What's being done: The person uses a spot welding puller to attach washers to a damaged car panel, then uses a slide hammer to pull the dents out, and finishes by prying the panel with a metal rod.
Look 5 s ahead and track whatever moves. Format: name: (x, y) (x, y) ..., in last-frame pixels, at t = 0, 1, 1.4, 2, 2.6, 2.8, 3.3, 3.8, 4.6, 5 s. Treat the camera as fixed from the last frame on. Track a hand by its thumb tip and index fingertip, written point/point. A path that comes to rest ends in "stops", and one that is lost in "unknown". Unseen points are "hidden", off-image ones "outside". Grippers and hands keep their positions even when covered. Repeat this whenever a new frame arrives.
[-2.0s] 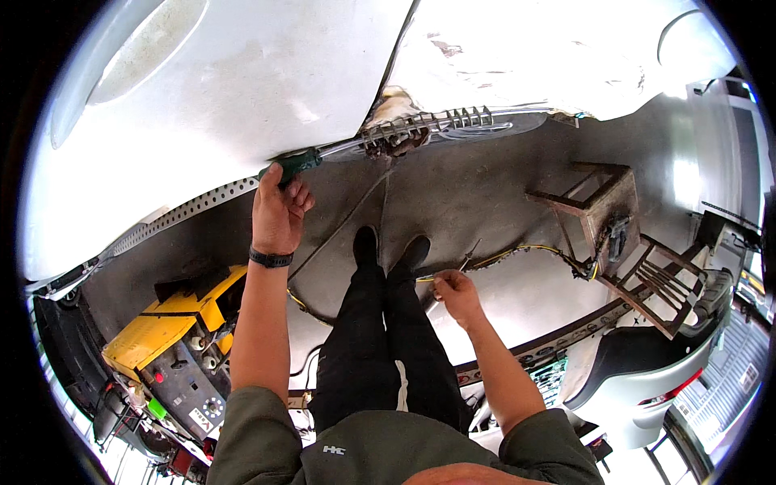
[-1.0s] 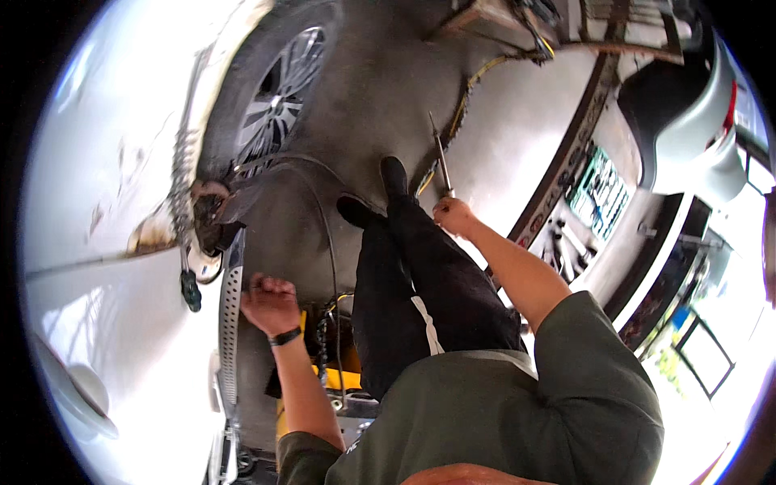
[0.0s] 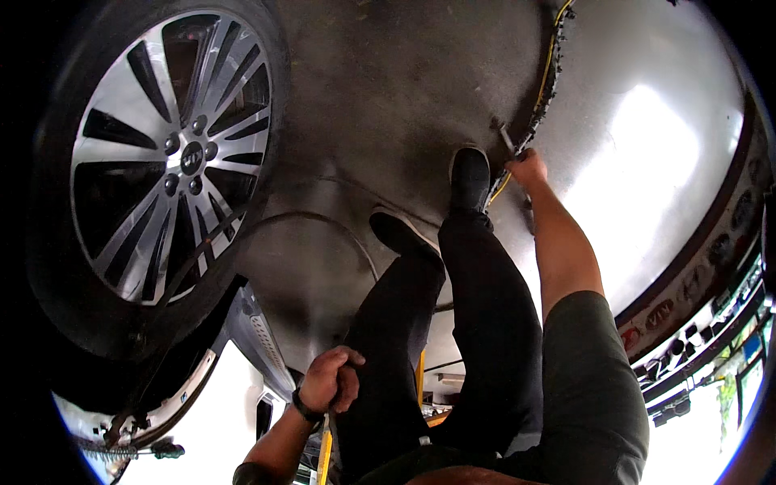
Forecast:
metal slide hammer with hook: (520, 169) hidden (331, 437) outside outside outside outside hidden hidden hidden
left hand: (344, 352)/(363, 361) (283, 375)/(285, 353) (492, 419)/(502, 401) outside/(582, 462) outside unknown
right hand: (514, 167)/(527, 156) outside outside outside outside outside (146, 478)/(157, 471) outside outside outside

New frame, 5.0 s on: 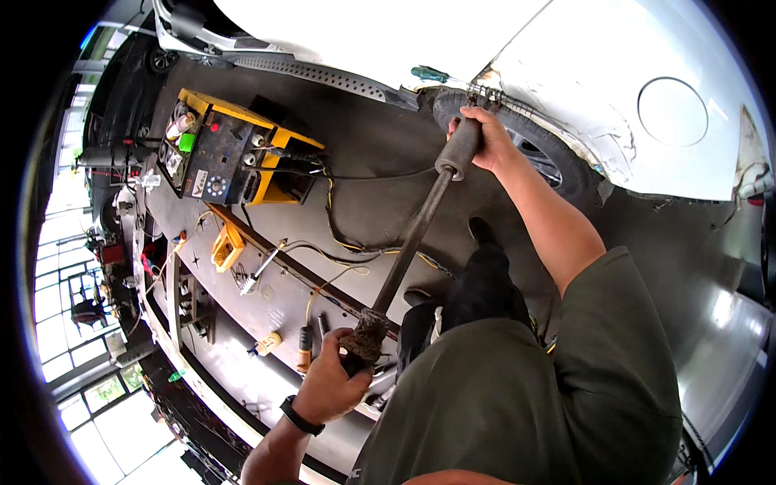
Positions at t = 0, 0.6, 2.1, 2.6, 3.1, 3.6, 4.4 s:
metal slide hammer with hook: (416, 233) (421, 212) (411, 209) (383, 203) (436, 212) (451, 215) (435, 233)
left hand: (366, 370)/(346, 332) (369, 357)/(354, 332) (362, 345)/(347, 323) (333, 325)/(323, 308) (381, 340)/(373, 323) (396, 348)/(385, 331) (372, 381)/(356, 353)
right hand: (461, 110)/(460, 116) (389, 238)/(382, 236) (408, 177)/(406, 175) (346, 220)/(347, 220) (393, 246)/(395, 248) (415, 250)/(414, 253) (454, 190)/(439, 199)

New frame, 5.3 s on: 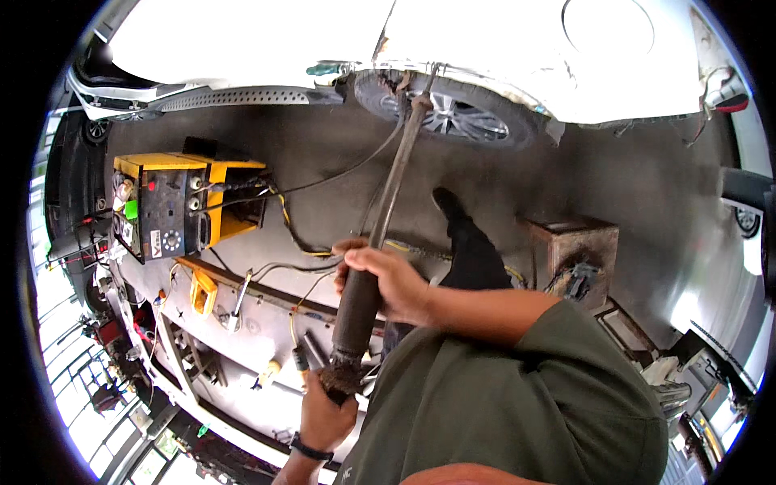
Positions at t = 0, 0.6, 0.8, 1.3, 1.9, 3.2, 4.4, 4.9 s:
metal slide hammer with hook: (382, 221) (383, 231) (386, 220) (447, 249) (558, 242) (432, 219) (442, 202) (442, 202)
left hand: (348, 394)/(328, 373) (351, 387)/(333, 366) (354, 371)/(337, 351) (354, 297)/(342, 277) (312, 168)/(315, 161) (281, 186)/(281, 187) (296, 69)/(308, 73) (314, 74)/(324, 82)
right hand: (352, 255)/(337, 248) (351, 262)/(341, 262) (351, 254)/(345, 255) (383, 244)/(381, 269) (519, 186)/(508, 197) (424, 203)/(417, 210) (412, 111)/(413, 101) (360, 85)/(364, 80)

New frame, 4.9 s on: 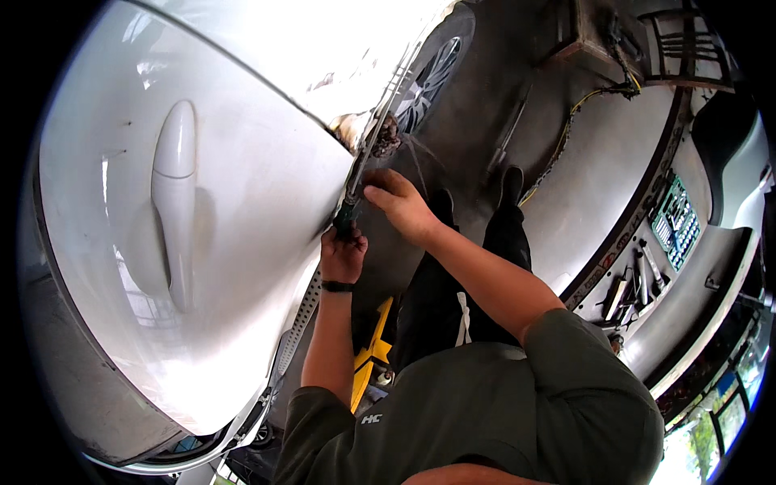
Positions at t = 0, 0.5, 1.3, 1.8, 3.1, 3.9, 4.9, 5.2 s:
long green-handled screwdriver: (360, 170) (361, 190) (323, 250) (66, 349) (51, 258) (50, 281) (44, 290) (43, 274)
bunch of metal pulling washers: (384, 109) (384, 109) (402, 85) (397, 86) (398, 86) (392, 91) (396, 89) (386, 84)
left hand: (332, 228)/(346, 220) (347, 251)/(345, 237) (371, 288)/(369, 283) (170, 318)/(172, 306) (154, 255)/(158, 238) (153, 259)/(157, 234) (165, 260)/(134, 226) (166, 256)/(134, 236)
right hand: (376, 182)/(368, 175) (355, 199)/(354, 202) (398, 86)/(394, 107) (388, 86)/(379, 103) (389, 89)/(384, 100) (386, 89)/(379, 107) (395, 90)/(391, 100) (387, 89)/(386, 96)

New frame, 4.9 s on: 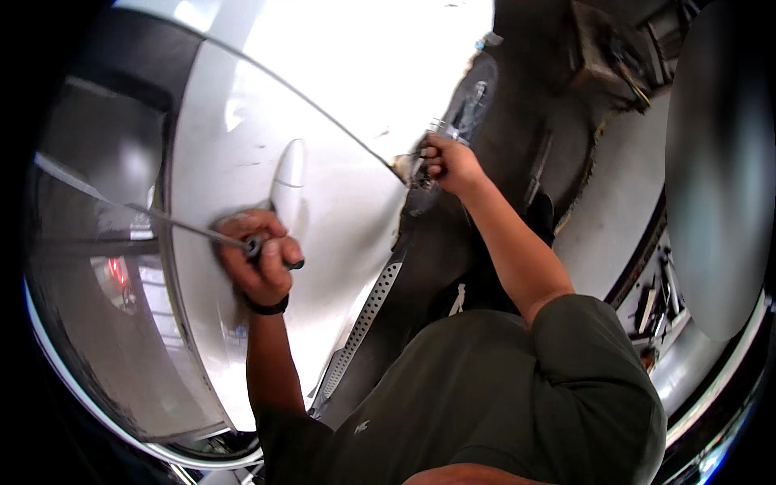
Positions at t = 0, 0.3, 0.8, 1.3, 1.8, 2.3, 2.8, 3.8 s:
long green-handled screwdriver: (184, 226) (177, 219) (231, 122) (231, 116) (229, 149) (177, 219) (179, 230) (191, 237)
bunch of metal pulling washers: (434, 133) (427, 129) (436, 135) (442, 130) (440, 128) (439, 127) (436, 128) (436, 116)
left hand: (273, 240)/(255, 212) (274, 237)/(253, 219) (292, 219)/(275, 227) (291, 214)/(275, 221) (285, 218)/(267, 219) (276, 235)/(256, 225) stops
right hand: (434, 134)/(431, 143) (427, 134)/(427, 140) (441, 121)/(436, 135) (447, 116)/(446, 126) (441, 130)/(441, 136) (432, 133)/(434, 146) (431, 139)/(439, 142) (432, 122)/(445, 123)

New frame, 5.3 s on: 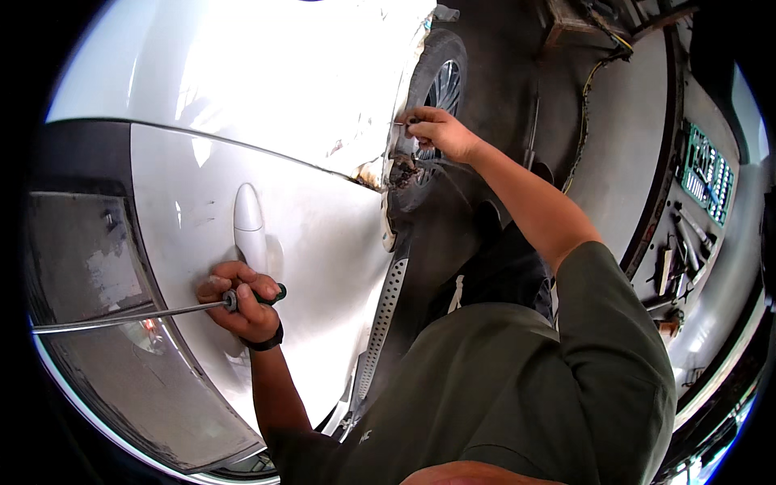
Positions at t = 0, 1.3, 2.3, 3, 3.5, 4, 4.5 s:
long green-handled screwdriver: (164, 314) (169, 315) (498, 147) (677, 165) (724, 134) (714, 111) (656, 43)
bunch of metal pulling washers: (409, 121) (407, 150) hidden (588, 33) (625, 51) (571, 35) outside
left hand: (243, 286)/(223, 274) (243, 284)/(224, 276) (538, 154)/(539, 150) (585, 12)/(594, 18) (618, 32)/(626, 39) (571, 30)/(572, 24) outside
right hand: (405, 125)/(401, 127) (407, 140)/(398, 153) (532, 309)/(539, 287) (717, 285)/(694, 291) unknown

